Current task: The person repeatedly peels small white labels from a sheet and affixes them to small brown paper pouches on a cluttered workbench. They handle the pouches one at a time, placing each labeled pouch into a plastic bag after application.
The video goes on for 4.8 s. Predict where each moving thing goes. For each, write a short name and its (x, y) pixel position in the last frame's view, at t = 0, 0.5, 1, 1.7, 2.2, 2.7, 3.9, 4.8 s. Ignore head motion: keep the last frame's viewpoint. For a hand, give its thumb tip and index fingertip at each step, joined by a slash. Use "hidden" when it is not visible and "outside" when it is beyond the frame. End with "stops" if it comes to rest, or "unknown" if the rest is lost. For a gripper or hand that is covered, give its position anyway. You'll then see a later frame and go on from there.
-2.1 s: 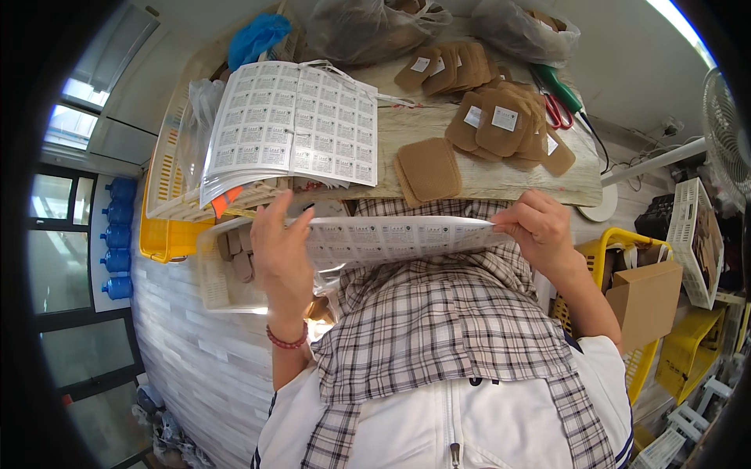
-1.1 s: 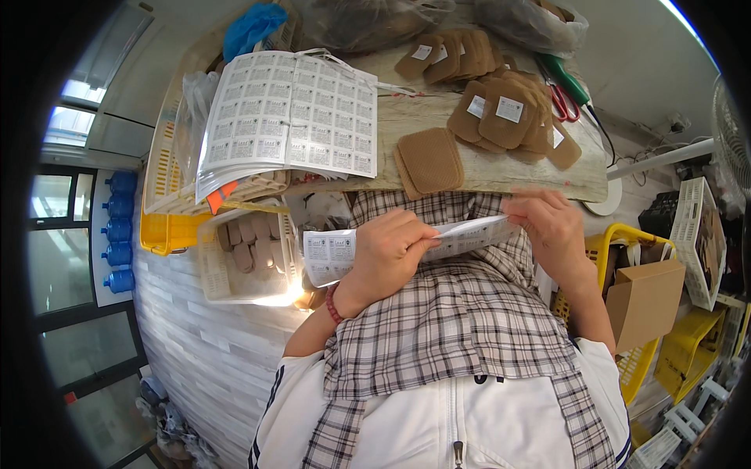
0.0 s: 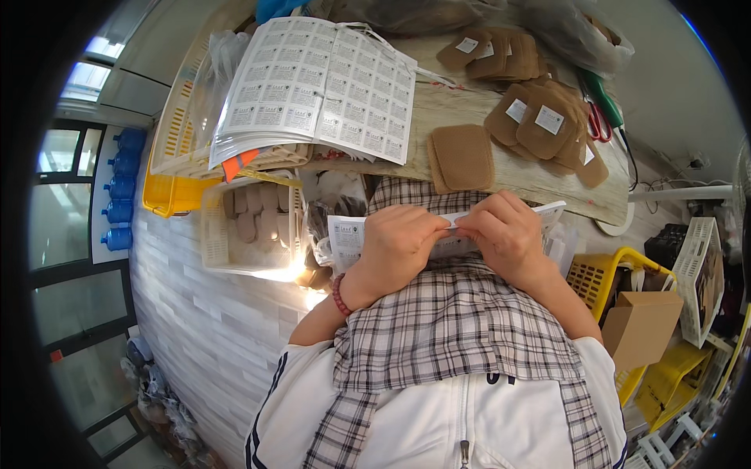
white label sheet: (448, 238) (437, 235) (419, 235) (428, 236) (430, 236) (427, 239) (406, 235) (393, 236)
left hand: (445, 236)/(445, 225) (417, 230)/(410, 227) (387, 229)/(386, 217) (356, 237)/(353, 231) (335, 239)/(340, 232) (372, 232)/(371, 232) (418, 214)/(419, 212) (449, 206)/(443, 207)
right hand: (466, 231)/(469, 225) (466, 222)/(467, 218) (442, 223)/(434, 221) (443, 223)/(436, 222) (441, 225)/(436, 224) (438, 229)/(433, 226) (481, 205)/(479, 197) (484, 213)/(484, 203)

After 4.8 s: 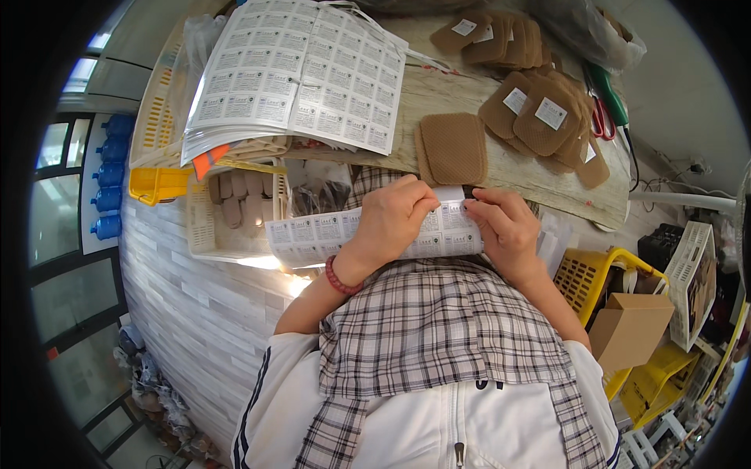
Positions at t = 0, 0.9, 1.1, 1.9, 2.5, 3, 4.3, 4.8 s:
white label sheet: (373, 233) (374, 230) (375, 228) (376, 224) (377, 206) stops
small white label: hidden hidden (463, 210) (466, 225) (459, 144) (458, 145) (455, 142) (463, 136)
left hand: (435, 203)/(428, 204) (437, 201)/(434, 200) (438, 199)/(433, 199) (433, 194)/(428, 196) (444, 185)/(441, 183) stops
right hand: (474, 212)/(474, 201) (472, 208)/(475, 202) (472, 209)/(476, 199) (488, 209)/(491, 208) (471, 133)/(471, 131) (469, 134)/(470, 132) (472, 136)/(475, 121) (481, 131)/(484, 128)

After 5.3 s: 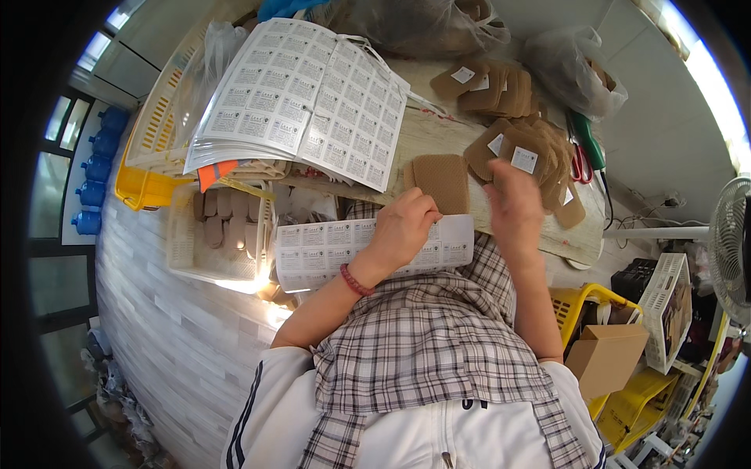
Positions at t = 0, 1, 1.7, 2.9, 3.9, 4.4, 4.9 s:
brown pouch: (442, 183) (442, 183) (442, 183) (442, 183) (442, 185) (474, 169) (516, 166)
small white label: hidden (434, 239) (446, 182) (444, 181) (443, 175) (479, 164) (519, 162)
left hand: (437, 215)/(432, 215) (411, 237)/(408, 237) (428, 220)/(423, 217) (427, 224)/(425, 224) (426, 224)/(421, 228) (424, 228)/(420, 229) (429, 226)/(426, 223)
right hand: (492, 189)/(496, 167) (448, 244)/(451, 243) (458, 171)/(460, 169) (455, 171)/(458, 169) (458, 167)/(461, 164) (501, 163)/(504, 160) (441, 230)/(443, 217)

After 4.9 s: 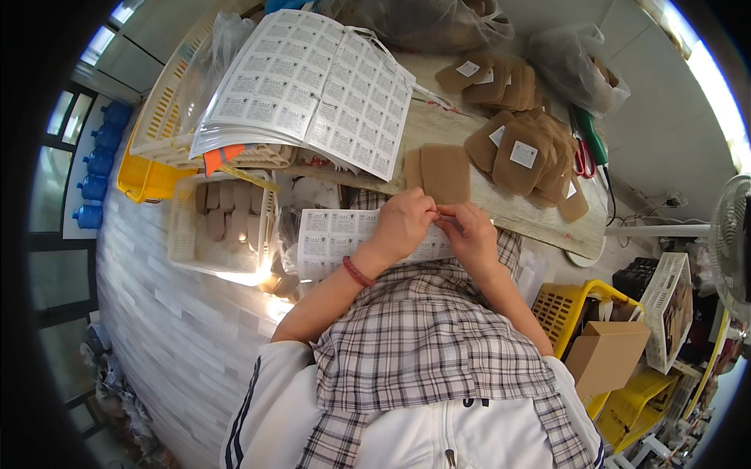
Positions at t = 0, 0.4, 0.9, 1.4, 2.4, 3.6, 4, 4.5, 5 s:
brown pouch: (446, 174) (446, 174) (446, 174) (446, 174) (446, 174) (463, 165) (526, 150) stops
small white label: hidden (431, 226) (469, 202) (448, 171) (446, 170) (467, 159) (528, 145) stops
left hand: (434, 215)/(430, 213) (414, 219)/(413, 216) (418, 214)/(417, 213) (434, 210)/(432, 207) (431, 211)/(432, 210) (432, 209)/(430, 209) (434, 209)/(434, 208) (409, 241)/(424, 230) (402, 237)/(407, 227)
right hand: (445, 220)/(447, 207) (445, 227)/(447, 223) (477, 194)/(478, 195) (460, 162)/(462, 161) (459, 163)/(461, 161) (488, 155)/(490, 153) (508, 168)/(515, 143) (434, 168)/(445, 141) (436, 179)/(444, 152)

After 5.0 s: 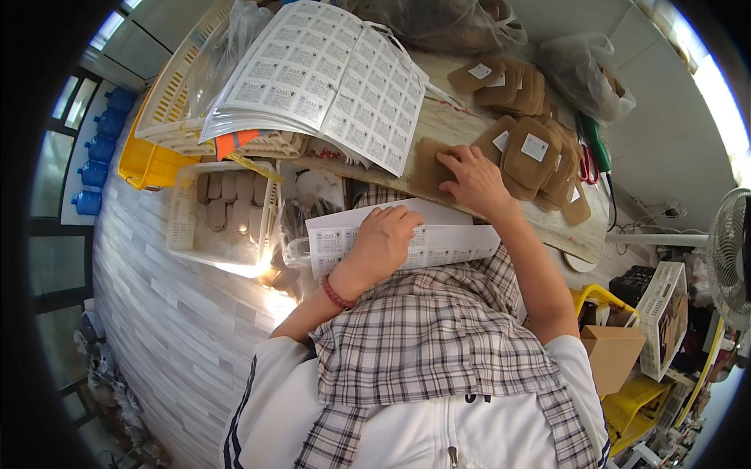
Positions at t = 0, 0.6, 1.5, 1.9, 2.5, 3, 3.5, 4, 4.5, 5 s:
white label sheet: (405, 240) (408, 241) (416, 236) (422, 222) (422, 222) (422, 222) (422, 222) (422, 222) (422, 222) (422, 232)
brown pouch: (439, 171) (453, 159) (453, 159) (453, 159) (453, 159) (453, 159) (453, 159) (453, 159) (520, 141) (527, 145)
small white label: hidden hidden (436, 226) (461, 157) (457, 162) (455, 161) (453, 161) (453, 160) (523, 138) (532, 142)
left hand: (410, 234)/(415, 224) (412, 224)/(415, 216) (412, 214)/(410, 214) (438, 196)/(437, 195) (437, 196)/(435, 196) (437, 198)/(434, 198) (436, 197)/(434, 199) (438, 196)/(433, 198) (439, 199)/(437, 201) (410, 198)/(411, 195)
right hand: (445, 178)/(454, 152) (443, 220)/(444, 209) (458, 219)/(461, 218) (473, 151)/(473, 152) (468, 152)/(470, 152) (466, 152)/(469, 151) (461, 154)/(466, 144) (470, 150)/(475, 141) (547, 137)/(552, 131) (439, 212)/(440, 200)

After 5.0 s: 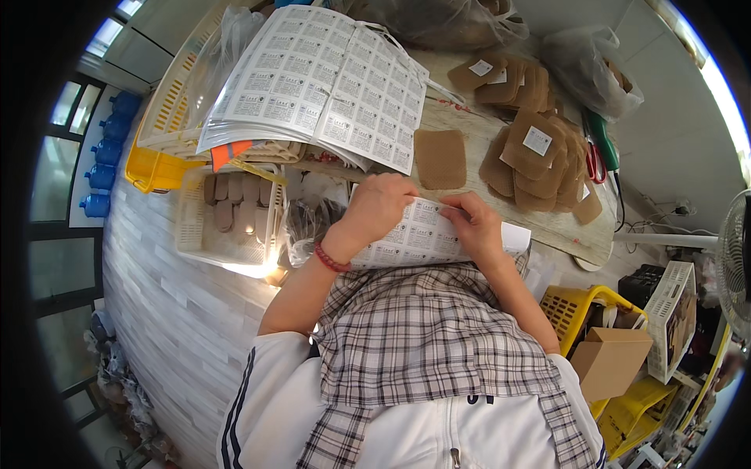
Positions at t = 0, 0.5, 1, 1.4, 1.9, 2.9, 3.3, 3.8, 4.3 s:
small white label: hidden hidden (464, 186) (447, 155) (446, 156) (445, 156) (444, 157) (443, 157) (450, 155)
left hand: (412, 200)/(413, 197) (401, 202)/(401, 200) (406, 199)/(407, 199) (426, 192)/(423, 192) unknown
right hand: (442, 214)/(443, 202) (439, 216)/(437, 210) (478, 179)/(477, 182) (458, 146)/(461, 145) (458, 147)/(460, 145) (457, 148)/(459, 147) (456, 150)/(458, 147) (454, 150)/(465, 119) (465, 143)/(469, 140)

